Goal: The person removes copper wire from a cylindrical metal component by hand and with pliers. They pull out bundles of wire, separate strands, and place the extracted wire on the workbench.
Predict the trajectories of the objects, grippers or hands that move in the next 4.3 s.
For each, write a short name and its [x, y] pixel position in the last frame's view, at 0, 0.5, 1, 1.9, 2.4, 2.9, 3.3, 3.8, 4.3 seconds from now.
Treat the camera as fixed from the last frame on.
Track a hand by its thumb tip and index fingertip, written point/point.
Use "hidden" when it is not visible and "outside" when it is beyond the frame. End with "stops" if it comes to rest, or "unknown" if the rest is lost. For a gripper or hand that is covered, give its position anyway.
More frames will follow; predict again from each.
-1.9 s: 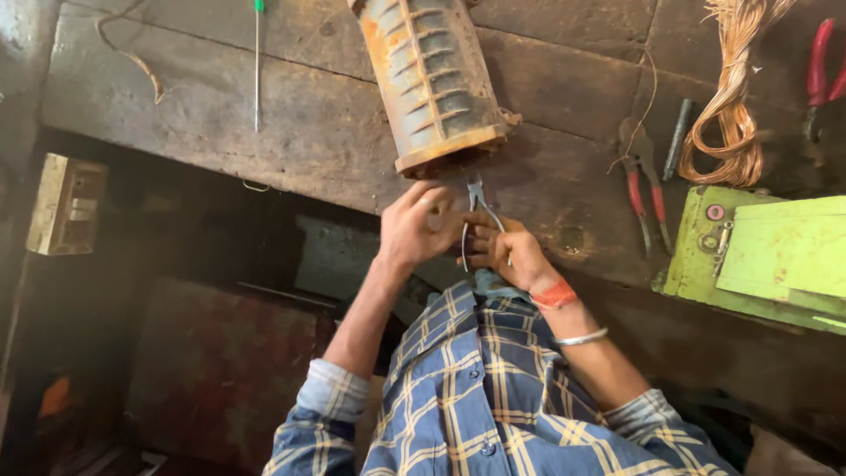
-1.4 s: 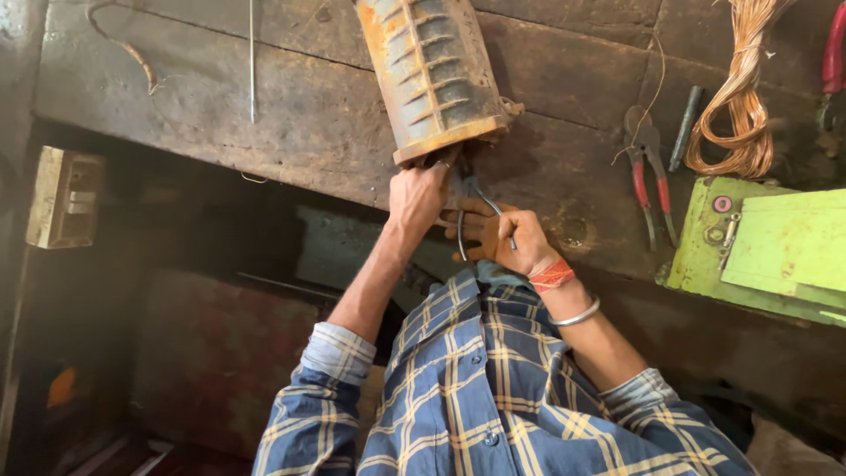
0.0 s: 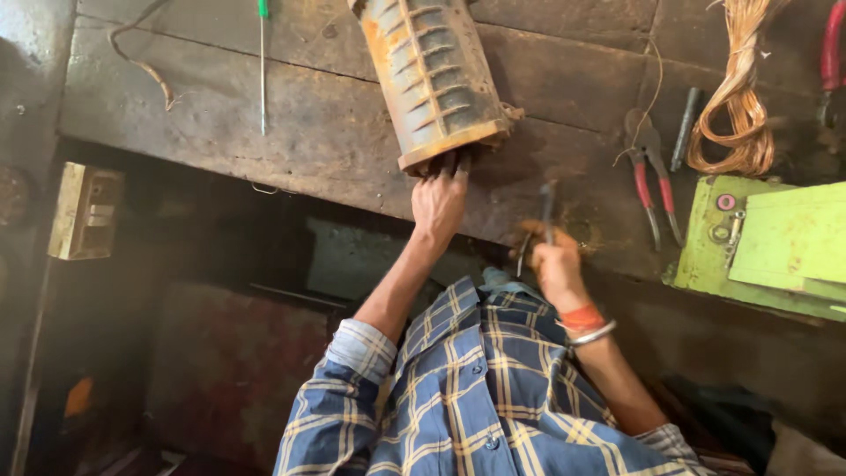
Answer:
rusty ribbed cylindrical motor housing: [434, 79] [434, 79] [434, 79] [434, 79] [434, 79] [448, 80] [444, 80] [447, 78] [450, 87]
small bare metal pliers: [545, 222] [592, 162] stops
left hand: [454, 178]/[463, 153] [461, 178]/[469, 156] [482, 202]/[460, 176] [460, 151]/[475, 163] [456, 147]/[474, 172] [447, 146]/[452, 160] [463, 154]/[462, 155] [451, 150]/[445, 98] [442, 145]/[444, 98]
right hand: [535, 249]/[522, 225] [562, 195]/[572, 182] [488, 164]/[488, 160] [546, 147]/[557, 136] [512, 132]/[515, 97] [512, 132]/[519, 96] [511, 133]/[518, 96] [479, 140]/[488, 87] [489, 143]/[493, 96]

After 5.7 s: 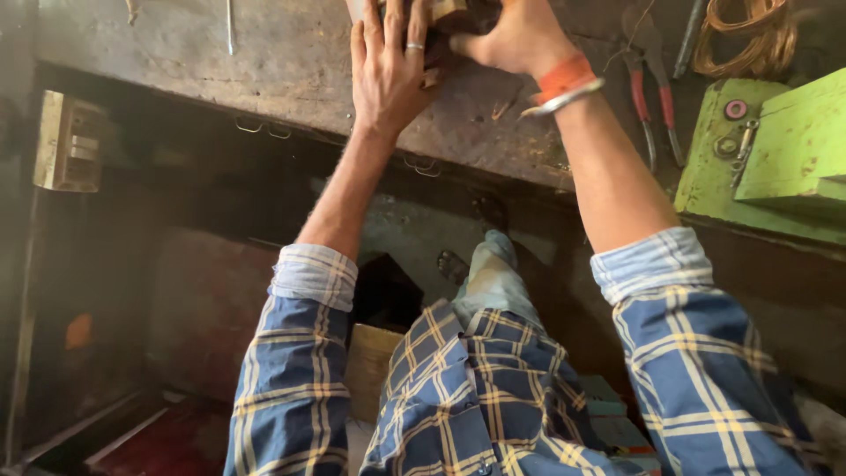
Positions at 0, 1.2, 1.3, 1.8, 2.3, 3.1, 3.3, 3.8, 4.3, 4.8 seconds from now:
rusty ribbed cylindrical motor housing: [443, 13] outside outside outside outside outside outside outside outside outside
left hand: [433, 75]/outside [433, 70]/[407, 7] [434, 70]/[407, 11] [423, 60]/[423, 6] [454, 43]/outside [487, 2]/outside [485, 3]/outside [481, 17]/outside [479, 37]/outside [446, 71]/[450, 8]

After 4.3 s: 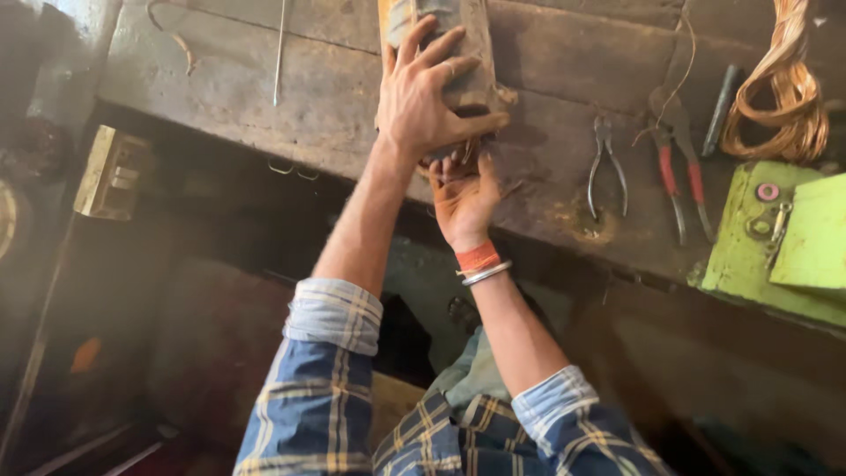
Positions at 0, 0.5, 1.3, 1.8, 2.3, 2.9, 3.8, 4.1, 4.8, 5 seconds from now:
rusty ribbed cylindrical motor housing: [439, 56] [438, 52] [450, 65] [455, 77] [453, 94] [452, 86] [453, 91] stops
bunch of long copper wire strands: hidden [459, 143] [465, 149] [475, 162] [487, 324] [491, 283] [496, 220] [496, 217] [491, 276] [519, 326]
left hand: [497, 123]/[474, 55] [464, 151]/[472, 98] [458, 152]/[466, 97] [468, 157]/[476, 78] [451, 167]/[476, 81] [448, 174]/[475, 78] [465, 167]/[477, 80] [468, 166]/[478, 86] [456, 165]/[477, 78] [452, 164]/[482, 83]
right hand: [485, 151]/[467, 145] [497, 177]/[478, 167] [482, 152]/[474, 148] [495, 146]/[486, 174] [525, 351]/[518, 378] [492, 226]/[488, 237] [480, 169]/[480, 159] [494, 160]/[487, 163] [523, 267]/[517, 297] [555, 333]/[554, 357]

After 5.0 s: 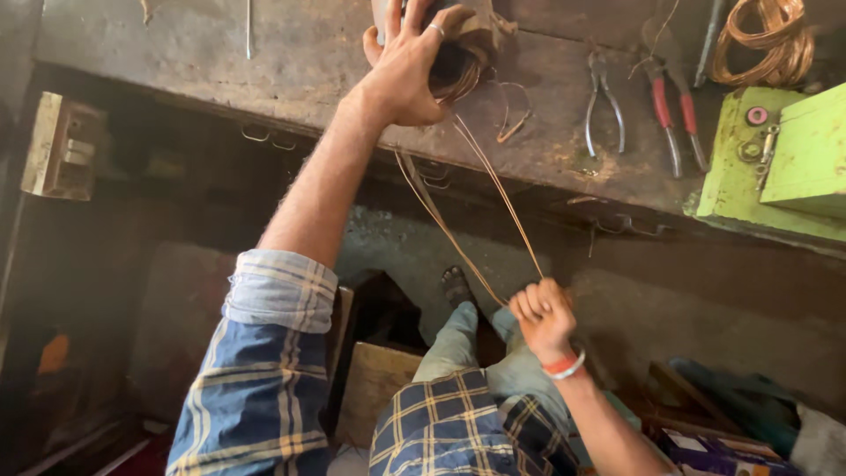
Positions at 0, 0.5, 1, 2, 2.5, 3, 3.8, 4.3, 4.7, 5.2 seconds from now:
rusty ribbed cylindrical motor housing: [439, 24] [453, 33] [441, 25] [445, 30] [447, 36] [442, 4] [455, 5] [450, 35] [458, 35] [446, 37]
bunch of long copper wire strands: [518, 271] [542, 333] [545, 263] [439, 149] [435, 150] [442, 143] [470, 128] [473, 237] [619, 332] [552, 246]
left hand: [439, 108]/[469, 10] [452, 102]/[454, 23] [446, 105]/[468, 12] [454, 102]/[457, 10] [457, 100]/[449, 26] [453, 104]/[461, 19] [488, 21]/outside [500, 29]/[451, 6] [482, 52]/[468, 19] [475, 95]/[460, 9]
right hand: [552, 280]/[551, 304] [515, 352]/[537, 362] [506, 259]/[510, 284] [491, 83]/[472, 64] [489, 73]/[477, 109] [482, 97]/[468, 122] [491, 66]/[479, 96] [502, 250]/[492, 277] [659, 375]/[654, 389] [578, 233]/[567, 260]

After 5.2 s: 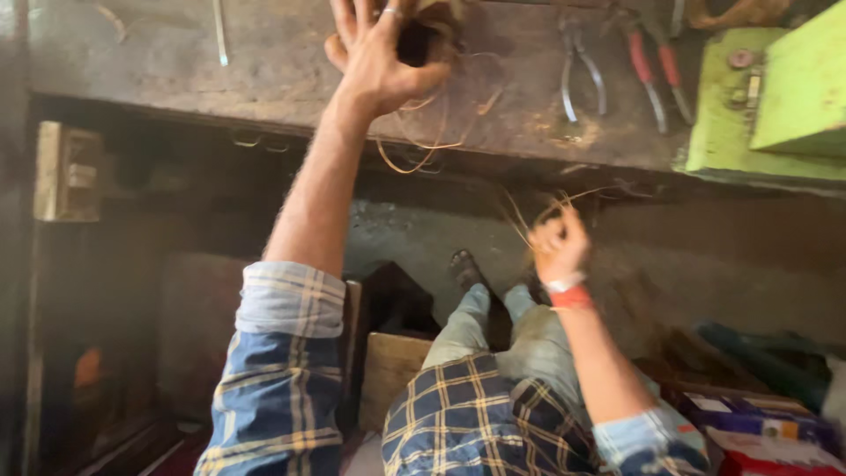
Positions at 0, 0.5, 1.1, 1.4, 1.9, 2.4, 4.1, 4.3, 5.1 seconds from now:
rusty ribbed cylindrical motor housing: [407, 21] [413, 18] [415, 14] [416, 1] outside outside outside outside outside
bunch of long copper wire strands: [549, 222] [423, 167] [444, 159] [548, 234] [700, 329] [491, 169] [424, 109] [422, 106] [439, 95]
left hand: [444, 76]/outside [446, 85]/outside [450, 61]/outside [464, 69]/outside [456, 102]/outside [438, 75]/outside outside stops
right hand: [574, 206]/[565, 235] [442, 143]/[422, 141] [506, 136]/[491, 161] [574, 238]/[576, 259] [744, 339]/[730, 352] [549, 128]/[533, 142] [445, 34]/[442, 61] [447, 38]/[443, 70] [446, 71]/[444, 102]

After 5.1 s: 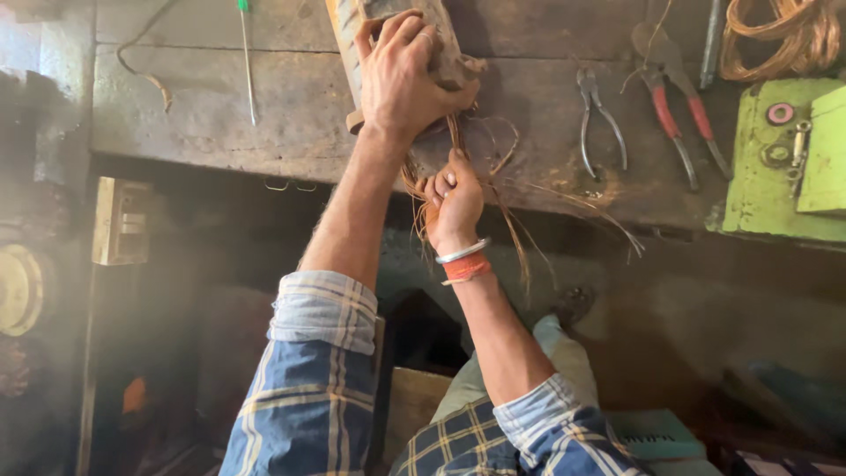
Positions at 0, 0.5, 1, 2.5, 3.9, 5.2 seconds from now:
rusty ribbed cylindrical motor housing: [399, 56] [402, 69] [387, 66] [395, 73] [385, 70] [394, 114]
bunch of long copper wire strands: [449, 175] [442, 182] [440, 182] [450, 211] [470, 227] [490, 295]
left hand: [471, 85]/[436, 44] [470, 86]/[436, 54] [469, 70]/[434, 62] [471, 85]/[433, 62] [471, 79]/[429, 74] [478, 91]/[449, 85]
right hand: [456, 151]/[455, 181] [462, 160]/[458, 189] [466, 176]/[461, 206] [481, 210]/[472, 239] [507, 219]/[504, 252] [533, 329]/[532, 359]

